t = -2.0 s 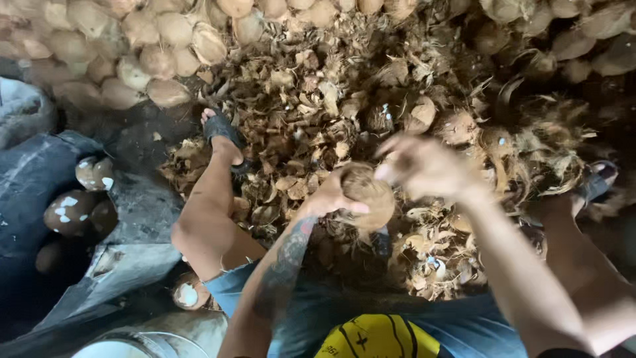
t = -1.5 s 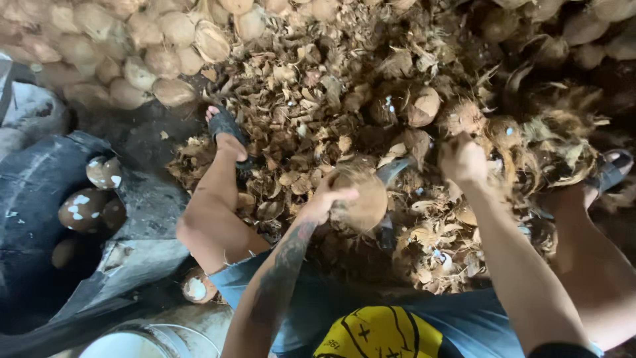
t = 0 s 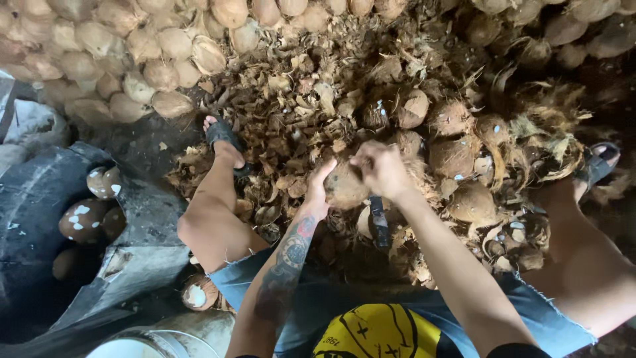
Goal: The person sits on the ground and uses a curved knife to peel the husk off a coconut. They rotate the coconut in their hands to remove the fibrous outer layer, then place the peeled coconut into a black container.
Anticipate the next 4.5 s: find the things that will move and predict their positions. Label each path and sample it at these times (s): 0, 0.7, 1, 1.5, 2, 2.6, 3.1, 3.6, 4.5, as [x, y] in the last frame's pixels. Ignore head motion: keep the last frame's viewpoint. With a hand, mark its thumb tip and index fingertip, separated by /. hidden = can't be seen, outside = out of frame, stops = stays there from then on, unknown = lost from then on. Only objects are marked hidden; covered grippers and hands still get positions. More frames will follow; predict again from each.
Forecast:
brown coconut: [347, 183] [341, 198] [345, 205] [340, 201] [330, 182] [324, 189] [325, 193] [327, 196] [325, 190]
curved knife: [379, 214] [379, 214] [379, 214] [379, 214] [379, 214] [379, 214] [379, 214] [379, 214] [383, 172]
clump of husk fibres: hidden hidden hidden hidden hidden [418, 172] [574, 110] [545, 117] hidden
left hand: [342, 157]/[332, 163] [333, 179]/[337, 184] [345, 187]/[335, 186] [331, 178]/[339, 187] [303, 175]/[322, 177] [291, 182]/[318, 175] [301, 185]/[323, 181] [306, 187]/[320, 180] [299, 181]/[320, 177]
right hand: [351, 165]/[352, 166] [349, 198]/[346, 184] [381, 179]/[387, 175] [350, 207]/[347, 201] [404, 169]/[410, 167] [410, 170]/[418, 166] [611, 137]/[602, 152] [576, 78]/[532, 70] [362, 233]/[383, 218]

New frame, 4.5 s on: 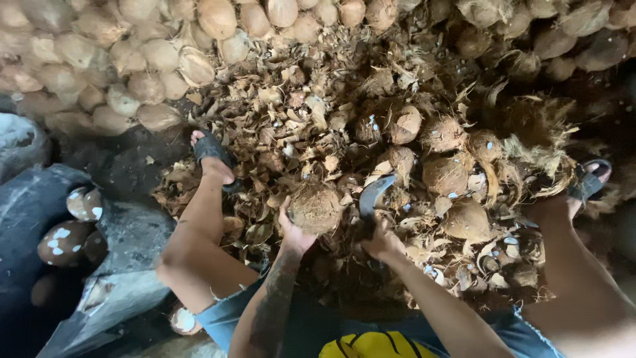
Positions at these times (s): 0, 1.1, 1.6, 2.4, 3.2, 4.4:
brown coconut: [315, 208] [310, 212] [311, 212] [316, 215] [311, 211] [308, 219]
curved knife: [369, 209] [340, 257] [341, 252] [346, 248] [340, 265] [350, 257]
left hand: [288, 199]/[310, 193] [294, 198]/[293, 202] [296, 202]/[308, 200] [300, 202]/[318, 202] [288, 202]/[310, 198] [289, 208]/[313, 204]
right hand: [354, 249]/[375, 232] [358, 303]/[366, 303] [359, 298]/[365, 301] [362, 289]/[357, 283] [361, 306]/[363, 305] [369, 297]/[372, 302]

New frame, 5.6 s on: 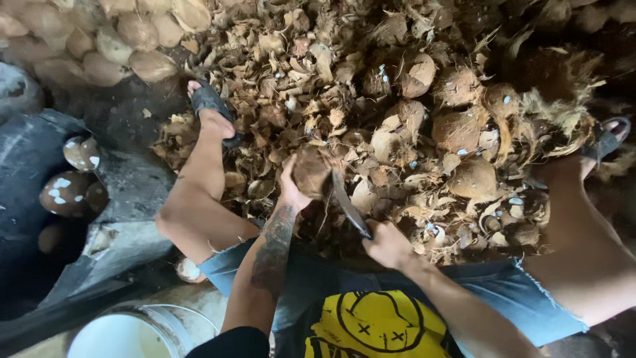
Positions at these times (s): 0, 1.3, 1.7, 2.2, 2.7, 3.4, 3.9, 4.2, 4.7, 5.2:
brown coconut: [313, 172] [318, 175] [307, 170] [316, 169] [293, 174] [313, 169] stops
curved knife: [349, 207] [354, 226] [347, 196] [361, 196] [412, 154] [369, 203] [368, 201] [369, 191] [371, 188] [369, 194]
left hand: [295, 161]/[314, 163] [300, 164]/[322, 161] [293, 154]/[317, 157] [292, 153]/[304, 159] [267, 155]/[296, 148] [292, 153]/[312, 157] [292, 157]/[315, 157] stops
right hand: [364, 260]/[366, 256] [363, 254]/[367, 254] [365, 249]/[373, 249] [345, 227]/[350, 235] [398, 198]/[406, 202] [383, 240]/[395, 236] [371, 239]/[380, 247] [375, 240]/[379, 239] [377, 241]/[381, 234] [377, 241]/[382, 240]

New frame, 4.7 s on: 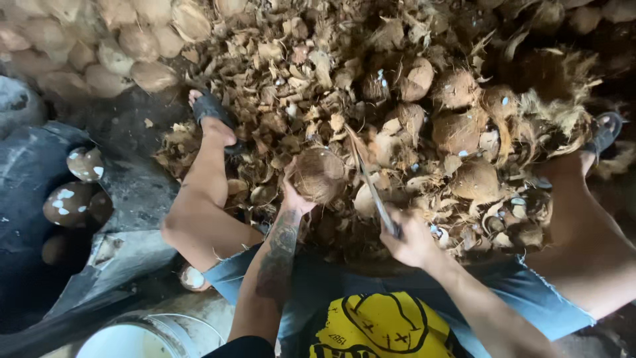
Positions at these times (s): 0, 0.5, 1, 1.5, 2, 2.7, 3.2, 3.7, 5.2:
curved knife: [374, 191] [373, 196] [387, 178] [393, 174] [387, 162] [363, 180] [343, 197] [334, 184] [376, 152]
small brown husk piece: hidden hidden hidden hidden hidden [383, 132] [384, 143] [424, 128] hidden
left hand: [292, 163]/[318, 163] [293, 162]/[319, 160] [299, 156]/[308, 156] [332, 188]/[312, 161] [306, 154]/[306, 152] [357, 147]/[360, 156] [348, 153]/[343, 170] [331, 156]/[334, 177] [332, 172]/[296, 172]
right hand: [382, 244]/[385, 236] [382, 243]/[387, 242] [386, 230]/[392, 245] [387, 211]/[395, 204] [370, 197]/[390, 188] [380, 179]/[377, 185] [381, 135]/[382, 139] [442, 116]/[438, 122] [363, 191]/[374, 186]

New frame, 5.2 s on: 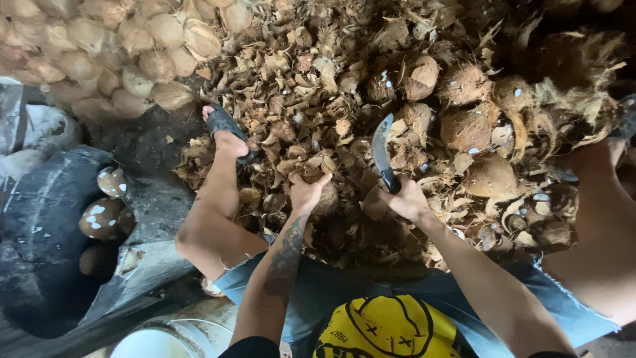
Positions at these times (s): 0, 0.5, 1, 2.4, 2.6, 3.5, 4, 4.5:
brown coconut: [318, 194] [309, 170] [317, 175] [323, 185] [316, 188] [323, 180] [327, 176] [324, 181]
curved knife: [382, 156] [398, 162] [365, 201] [390, 202] [355, 208] [401, 214] [396, 208] [391, 211]
left hand: [337, 178]/[304, 180] [284, 155]/[313, 154] [298, 166]/[320, 166] [304, 172]/[327, 174] [305, 169]/[328, 176] [303, 173]/[319, 168] [301, 169]/[322, 165] [297, 166]/[317, 164]
right hand: [370, 196]/[382, 189] [390, 214]/[390, 211] [377, 246]/[389, 256] [390, 249]/[394, 248] [386, 252]/[392, 248] [383, 253]/[385, 254] [377, 253]/[378, 251] [379, 261]/[382, 266]

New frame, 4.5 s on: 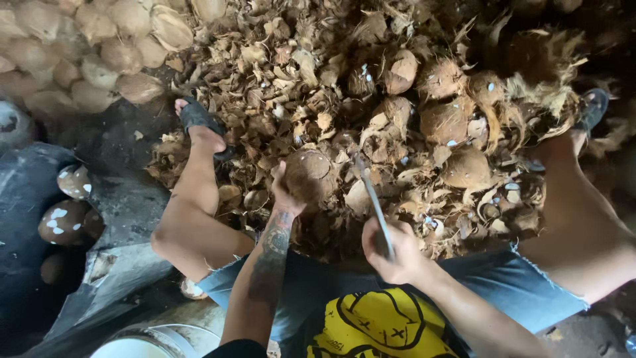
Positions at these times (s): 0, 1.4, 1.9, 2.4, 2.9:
curved knife: [375, 204] [365, 211] [353, 216] [346, 199] [347, 200]
right hand: [364, 254]/[367, 259] [364, 246]/[374, 267] [352, 246]/[363, 257] stops

